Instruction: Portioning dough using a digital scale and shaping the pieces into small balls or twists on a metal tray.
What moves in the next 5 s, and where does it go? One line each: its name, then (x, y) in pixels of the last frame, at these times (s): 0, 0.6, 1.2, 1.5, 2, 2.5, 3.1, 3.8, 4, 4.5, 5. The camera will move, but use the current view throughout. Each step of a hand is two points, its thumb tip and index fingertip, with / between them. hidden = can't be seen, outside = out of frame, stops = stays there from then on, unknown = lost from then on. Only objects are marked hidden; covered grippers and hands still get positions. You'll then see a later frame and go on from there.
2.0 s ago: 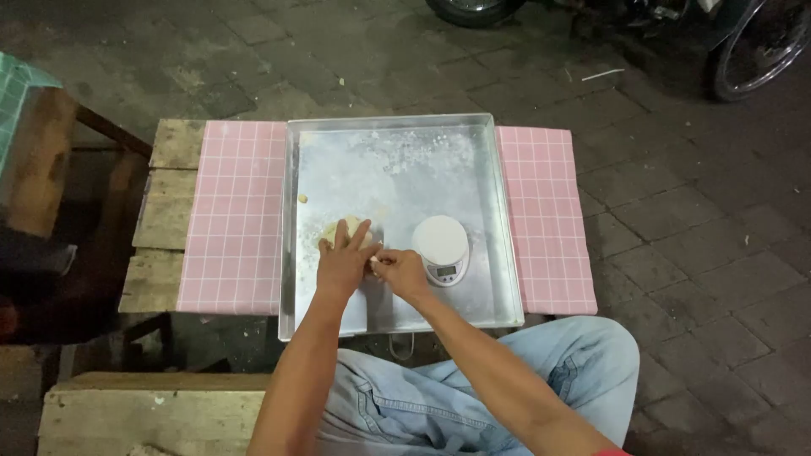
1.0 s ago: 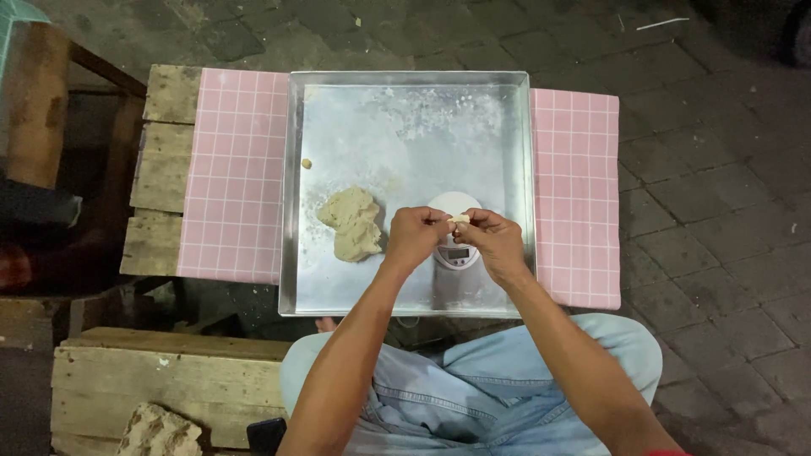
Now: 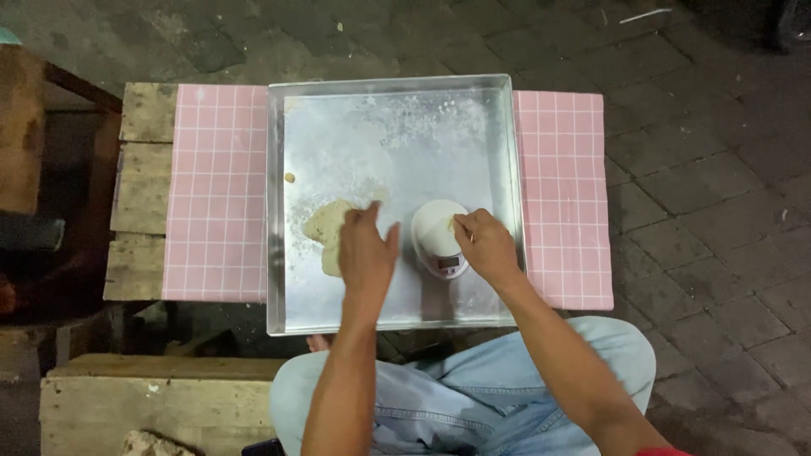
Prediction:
small dough piece: (452, 224) hidden hidden hidden hidden hidden hidden (468, 249) (446, 235) (402, 205) (407, 206)
white digital kitchen scale: (440, 237) (440, 237) (440, 237) (440, 237) (440, 237) (440, 237) (440, 237) (440, 237) (440, 237) (446, 237) (490, 228)
left hand: (396, 226)/(376, 205) (444, 216)/(454, 214) (464, 228)/(486, 209) (448, 224)/(477, 197) (432, 218)/(446, 184) (438, 209)/(435, 173) (465, 235)/(479, 189) (367, 186)/(369, 178) (365, 188)/(346, 173) (346, 185)/(324, 173) (351, 182)/(326, 170)
right hand: (458, 224)/(457, 219) (441, 245)/(445, 229) (479, 211)/(518, 172) (487, 256)/(488, 178) (514, 251)/(494, 174) (487, 243)/(470, 197) (508, 207)/(473, 162) (475, 223)/(455, 219) (451, 197)/(441, 193) (433, 251)/(446, 202) (412, 218)/(411, 196)

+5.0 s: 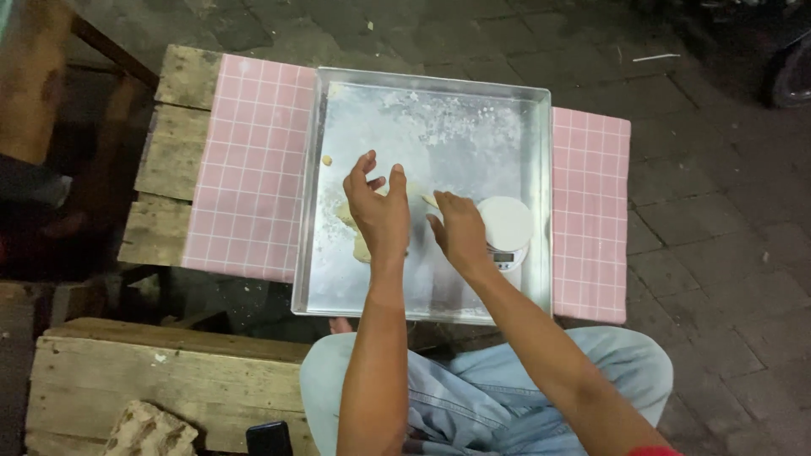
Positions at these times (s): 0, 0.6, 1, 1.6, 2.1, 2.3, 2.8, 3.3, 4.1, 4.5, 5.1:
large lump of dough: (356, 225) (356, 225) (356, 225) (356, 225) (356, 225) (356, 225) (356, 225) (356, 225) (384, 215) (367, 219) (345, 223)
small dough piece: (432, 203) hidden hidden hidden hidden hidden hidden (422, 177) (426, 183) stops
left hand: (398, 169)/(372, 155) (356, 145)/(315, 130) (343, 184)/(313, 161) (341, 182)/(310, 153) (340, 184)/(309, 156) (342, 184)/(311, 155) (341, 183)/(311, 155) (404, 234)/(385, 183) (404, 249)/(380, 186) (377, 224)/(360, 191) (365, 213)/(367, 178)
right hand: (434, 215)/(437, 194) (418, 207)/(432, 176) (403, 141)/(422, 108) (407, 141)/(426, 109) (410, 205)/(418, 173) (406, 134)/(427, 104) (410, 209)/(414, 178) (422, 140)/(428, 116) (424, 192)/(427, 167) (421, 193)/(439, 157) (426, 194)/(436, 159)

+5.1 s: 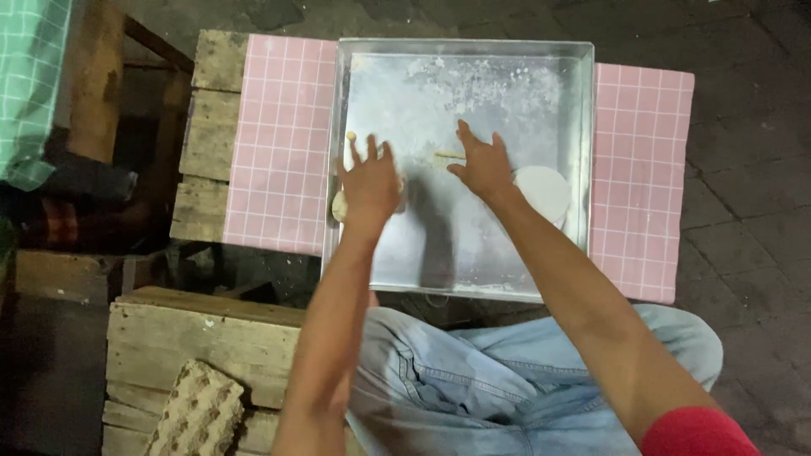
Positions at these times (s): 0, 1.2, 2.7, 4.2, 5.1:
small dough piece: (454, 156) (455, 170) (451, 186) (438, 186) (439, 209)
left hand: (384, 189)/(385, 152) (441, 171)/(444, 168) (455, 216)/(444, 186) (444, 222)/(433, 191) (444, 254)/(436, 216)
right hand: (450, 166)/(461, 127) (461, 171)/(461, 162) (464, 210)/(459, 180) (450, 201)/(439, 179) (457, 231)/(454, 202)

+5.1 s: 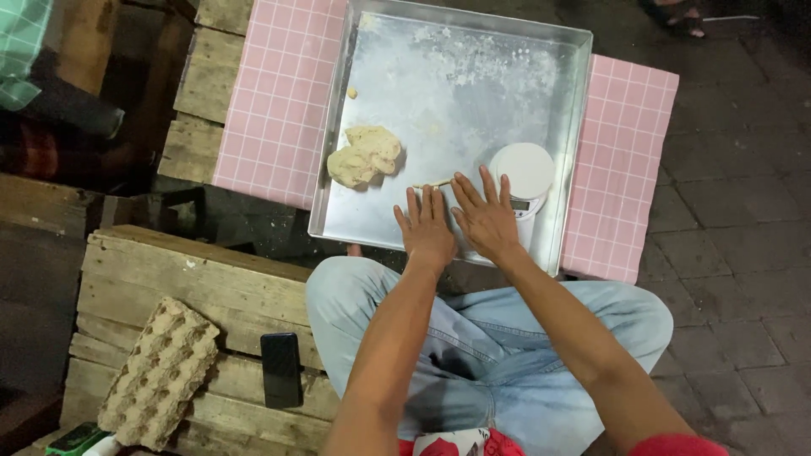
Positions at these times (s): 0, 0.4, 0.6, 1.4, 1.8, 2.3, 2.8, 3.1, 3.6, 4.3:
small dough piece: (438, 185) (434, 172) (436, 182) (440, 191) (435, 189) (435, 199) (433, 204) (428, 206) (434, 209) (459, 210)
left hand: (439, 228)/(435, 192) (437, 207)/(431, 179) (438, 209)/(430, 184) (440, 223)/(422, 190) (432, 223)/(430, 191) (434, 228)/(421, 202) (429, 233)/(410, 194) (429, 234)/(414, 204) (414, 225)/(406, 198) (456, 216)/(452, 213)
right hand: (454, 208)/(454, 180) (442, 199)/(436, 170) (441, 207)/(441, 178) (451, 217)/(451, 187) (440, 218)/(438, 186) (444, 229)/(446, 199) (445, 232)/(445, 199) (436, 230)/(432, 199) (451, 232)/(449, 201) (465, 203)/(464, 211)

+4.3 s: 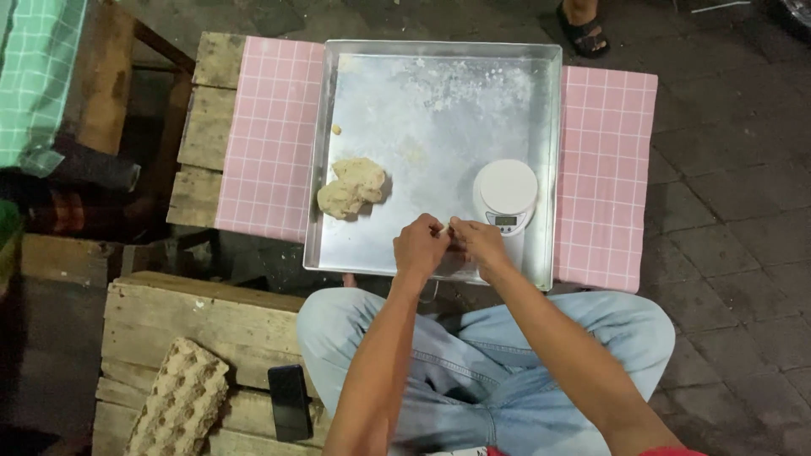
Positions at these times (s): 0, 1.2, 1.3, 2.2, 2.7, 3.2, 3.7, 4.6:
small dough piece: (446, 228) (446, 170) (447, 167) (450, 166) (455, 166) (456, 168) (456, 171) (467, 167)
left hand: (443, 235)/(439, 233) (448, 172)/(448, 150) (449, 169)/(449, 144) (455, 166)/(448, 163) (453, 172)/(450, 165) (457, 168)/(448, 155) (459, 167)/(455, 167) (460, 172)/(463, 163)
right hand: (452, 221)/(453, 228) (454, 177)/(460, 170) (451, 177)/(457, 169) (459, 172)/(458, 167) (459, 169)/(461, 169) (458, 171)/(459, 167) (462, 175)/(463, 173) (476, 169)/(479, 169)

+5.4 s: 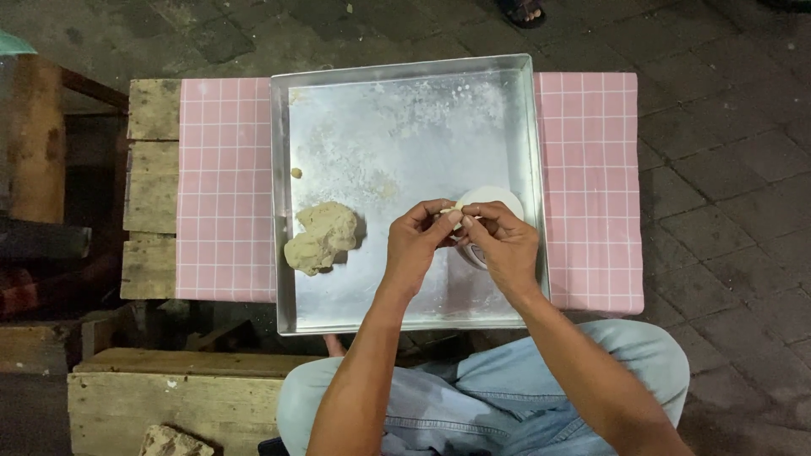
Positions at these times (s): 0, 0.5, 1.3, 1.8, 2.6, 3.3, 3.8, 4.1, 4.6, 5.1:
small dough piece: (457, 212) (460, 211) (463, 217) (463, 223) (493, 145) (500, 60) stops
left hand: (458, 214)/(455, 205) (452, 209)/(450, 203) (454, 214)/(450, 202) (455, 213)/(453, 199) (445, 194)/(435, 179) (459, 195)/(453, 183) (461, 195)/(454, 183) (460, 194)/(454, 183) (459, 193)/(453, 180) (429, 196)/(418, 176)
right hand: (466, 218)/(466, 208) (459, 220)/(459, 201) (467, 221)/(462, 202) (467, 227)/(465, 205) (489, 155)/(492, 137) (509, 63)/(508, 57) (517, 62)/(515, 52) (515, 65)/(515, 56) (501, 71)/(509, 53) (551, 60)/(554, 30)

